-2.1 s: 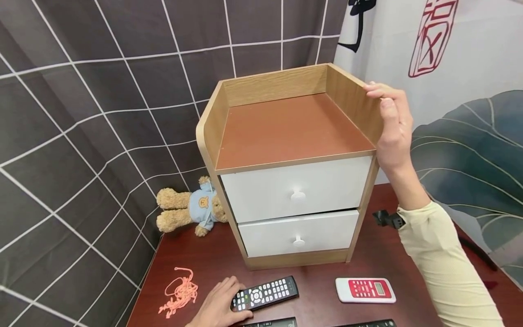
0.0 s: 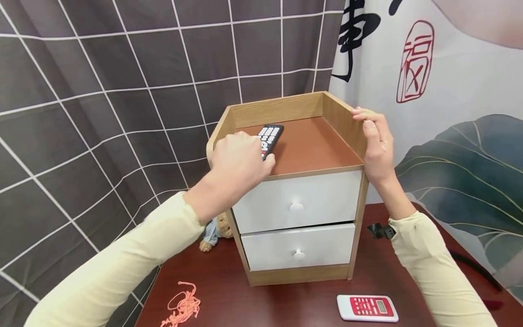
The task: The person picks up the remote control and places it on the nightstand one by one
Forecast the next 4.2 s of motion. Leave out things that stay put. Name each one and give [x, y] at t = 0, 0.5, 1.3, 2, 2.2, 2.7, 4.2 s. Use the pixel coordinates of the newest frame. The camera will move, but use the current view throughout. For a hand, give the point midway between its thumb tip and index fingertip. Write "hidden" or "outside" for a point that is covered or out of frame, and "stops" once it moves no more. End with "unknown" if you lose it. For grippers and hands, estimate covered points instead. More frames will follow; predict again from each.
black remote with white buttons: [266, 143] [258, 146] [248, 151] stops
white and red remote: [367, 308] [367, 308] [367, 308] [367, 308] [368, 308] [368, 308] [333, 261]
left hand: [264, 157] [267, 157] [325, 256] [356, 314] [358, 313] [357, 316] [306, 280]

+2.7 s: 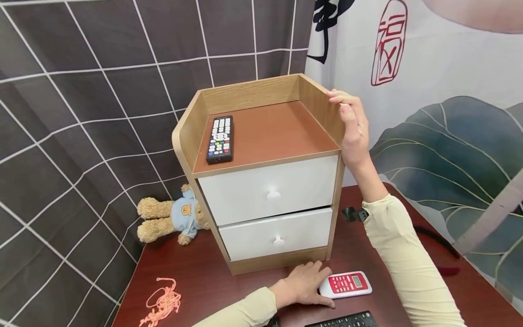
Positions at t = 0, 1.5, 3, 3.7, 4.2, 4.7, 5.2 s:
white and red remote: [345, 285] [310, 247] [252, 140] stops
long black remote with small buttons: [342, 322] [342, 322] [342, 322] [342, 322] [342, 322] outside [333, 305]
left hand: [335, 294] [284, 268] [279, 188] unknown

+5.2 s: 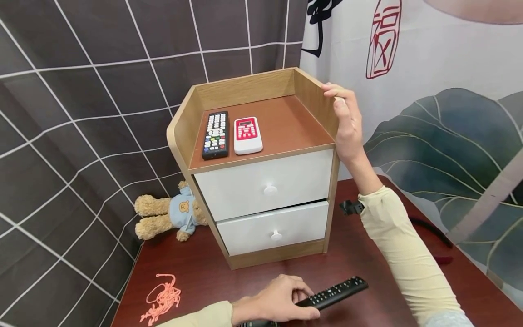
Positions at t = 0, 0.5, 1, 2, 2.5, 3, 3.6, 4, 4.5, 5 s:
long black remote with small buttons: [330, 295] [301, 240] [277, 133] [286, 134] stops
slim black remote: [249, 325] [249, 325] [249, 325] [249, 325] [249, 325] [249, 325] [252, 323] [250, 323] [255, 317] [267, 275]
left hand: [320, 310] [292, 265] [267, 156] [292, 115] [300, 183] [281, 275] [267, 321] outside [252, 321] [263, 285]

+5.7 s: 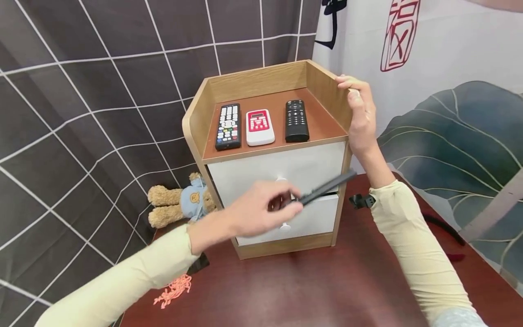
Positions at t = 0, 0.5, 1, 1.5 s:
slim black remote: [319, 191] [318, 97] [324, 119] [323, 116]
left hand: [304, 208] [307, 108] [322, 87] [295, 92]

